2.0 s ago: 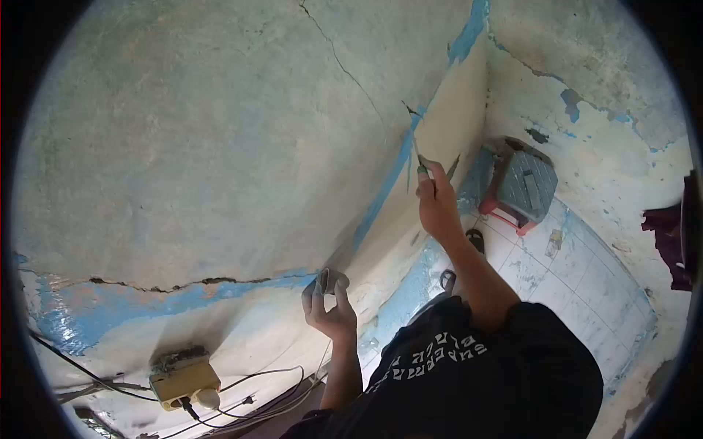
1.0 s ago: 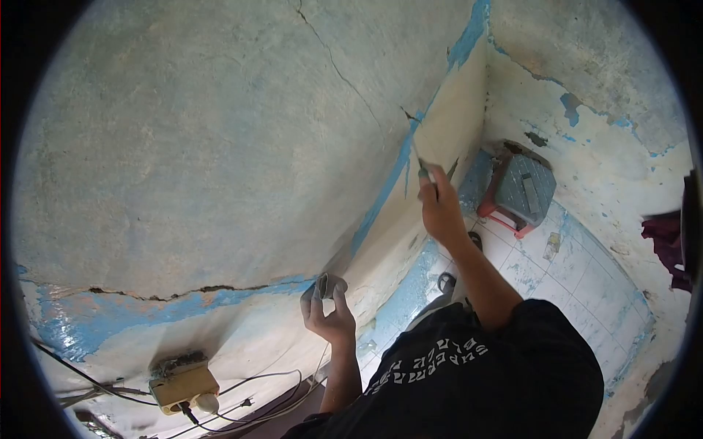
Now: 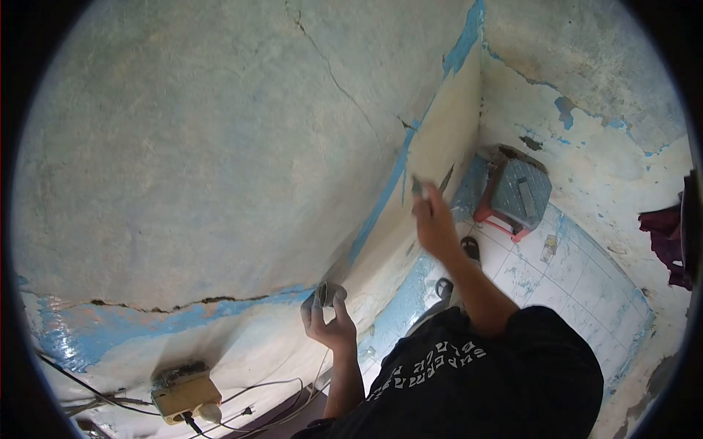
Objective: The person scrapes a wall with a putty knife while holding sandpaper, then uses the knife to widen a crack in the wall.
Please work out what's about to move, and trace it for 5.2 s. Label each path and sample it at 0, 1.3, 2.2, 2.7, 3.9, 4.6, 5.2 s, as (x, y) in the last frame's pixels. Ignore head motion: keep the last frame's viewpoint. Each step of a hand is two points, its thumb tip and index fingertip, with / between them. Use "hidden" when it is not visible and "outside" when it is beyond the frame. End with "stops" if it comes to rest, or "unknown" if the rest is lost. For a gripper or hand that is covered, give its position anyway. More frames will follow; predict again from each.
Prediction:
right hand: (417, 197)/(415, 186) (414, 200)/(409, 184) (416, 190)/(412, 179) (418, 194)/(415, 179) (422, 184)/(419, 173) (423, 190)/(419, 177) (421, 188)/(416, 172)

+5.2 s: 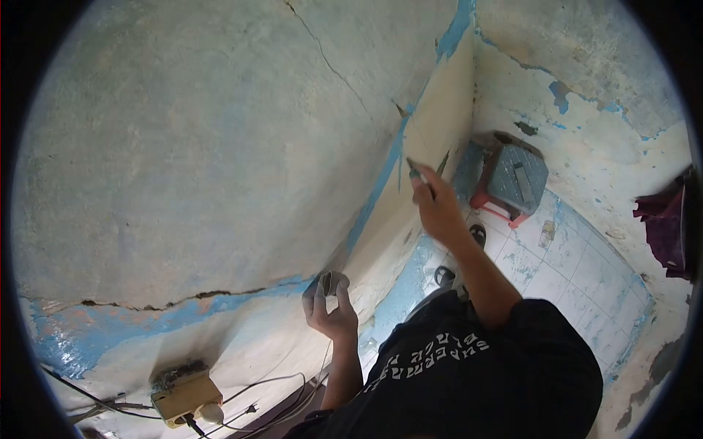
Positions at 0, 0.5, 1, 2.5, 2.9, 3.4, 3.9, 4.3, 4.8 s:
putty knife with teal handle: (414, 170) (416, 162) (415, 168) (430, 143) (462, 123) (449, 99) (446, 92) (435, 98) (443, 90)
rolled gray sandpaper: (331, 282) (331, 282) (334, 282) (343, 267) (371, 211) (368, 208) (370, 203) stops
left hand: (341, 282)/(325, 274) (340, 281)/(327, 277) (340, 281)/(327, 277) (352, 267)/(337, 259) (379, 211)/(361, 206) (373, 205)/(357, 215) (375, 201)/(361, 209) (377, 196)/(364, 203) (375, 201)/(362, 207)
right hand: (418, 172)/(412, 156) (416, 172)/(411, 157) (418, 177)/(413, 160) (437, 156)/(430, 136) (470, 131)/(460, 123) (459, 96)/(449, 100) (455, 88)/(445, 95) (447, 92)/(435, 96) (454, 86)/(446, 94)

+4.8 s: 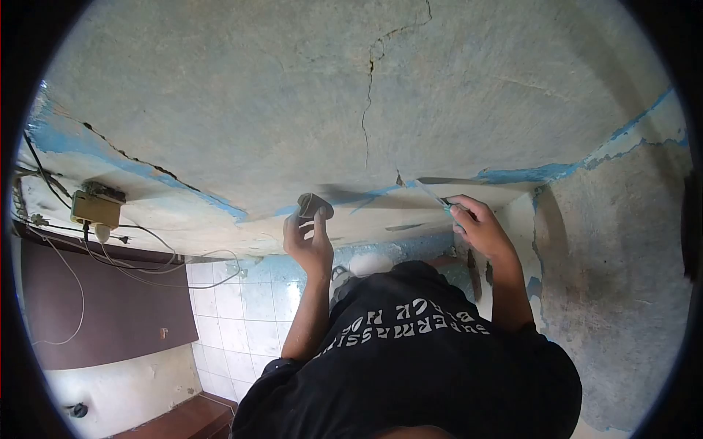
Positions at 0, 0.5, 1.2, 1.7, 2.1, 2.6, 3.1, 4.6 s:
rolled gray sandpaper: (315, 206) (325, 203) (330, 196) (330, 201) (334, 199) (335, 194) (332, 195) (343, 194)
left hand: (318, 211)/(308, 206) (330, 208)/(319, 201) (335, 204)/(324, 197) (334, 208)/(323, 198) (338, 208)/(327, 199) (341, 201)/(329, 193) (338, 201)/(325, 193) (347, 203)/(336, 194)

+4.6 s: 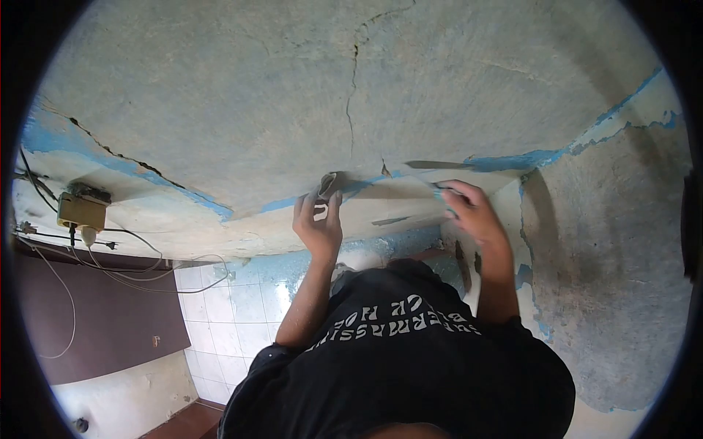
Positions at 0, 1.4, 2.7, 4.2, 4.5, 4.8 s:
putty knife with teal handle: (435, 190) (444, 189) (436, 218) (414, 202) (415, 199) (412, 196)
rolled gray sandpaper: (330, 187) (332, 183) (324, 198) (338, 207) (337, 204) (335, 200)
left hand: (334, 195)/(322, 186) (337, 191)/(324, 183) (331, 204)/(319, 196) (339, 208)/(329, 206) (344, 204)/(333, 204) (343, 202)/(332, 201)
right hand: (443, 193)/(436, 189) (446, 195)/(443, 192) (439, 228)/(438, 220) (422, 207)/(420, 211) (422, 205)/(417, 203) (420, 201)/(416, 198)

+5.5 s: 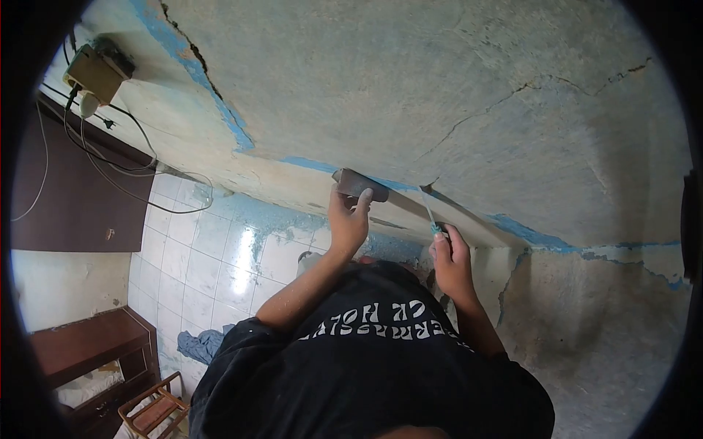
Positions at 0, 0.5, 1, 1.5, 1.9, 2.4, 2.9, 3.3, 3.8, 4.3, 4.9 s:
putty knife with teal handle: (434, 225) (434, 226) (432, 225) (434, 225) (425, 222) (433, 227) (429, 225) (420, 220) (429, 224) (433, 226) (436, 226)
rolled gray sandpaper: (361, 185) (353, 184) (345, 180) (336, 178) (337, 177) stops
left hand: (369, 191)/(357, 185) (362, 189)/(348, 179) (352, 185)/(341, 177) (343, 181)/(332, 173) (345, 187)/(334, 180) (342, 183)/(330, 175) stops
right hand: (438, 234)/(434, 228) (436, 233)/(435, 227) (434, 234)/(431, 228) (436, 232)/(434, 225) (425, 231)/(423, 223) (433, 235)/(431, 227) (430, 234)/(427, 226) (421, 228)/(418, 220) (429, 232)/(427, 224) (432, 233)/(429, 226) (436, 235)/(435, 226)

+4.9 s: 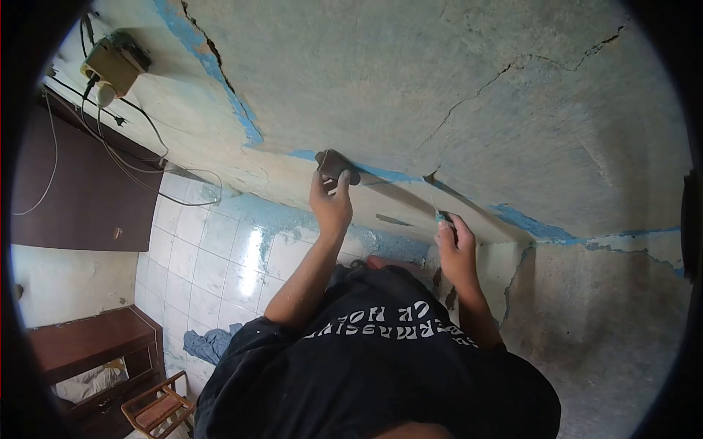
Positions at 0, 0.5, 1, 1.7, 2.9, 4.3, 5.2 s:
putty knife with teal handle: (439, 215) (409, 202) (434, 215) (431, 212) (416, 209) (380, 198) (384, 200)
rolled gray sandpaper: (337, 167) (337, 167) (337, 167) (337, 167) (337, 167) (306, 170) (290, 157)
left hand: (346, 172)/(335, 167) (347, 174)/(336, 168) (347, 172)/(336, 168) (344, 174)/(336, 170) (346, 173)/(338, 171) (314, 175)/(302, 166) (297, 165)/(290, 158)
right hand: (439, 223)/(438, 215) (413, 213)/(415, 206) (434, 220)/(433, 214) (428, 222)/(428, 216) (417, 217)/(419, 209) (379, 204)/(380, 198) (382, 208)/(384, 204)

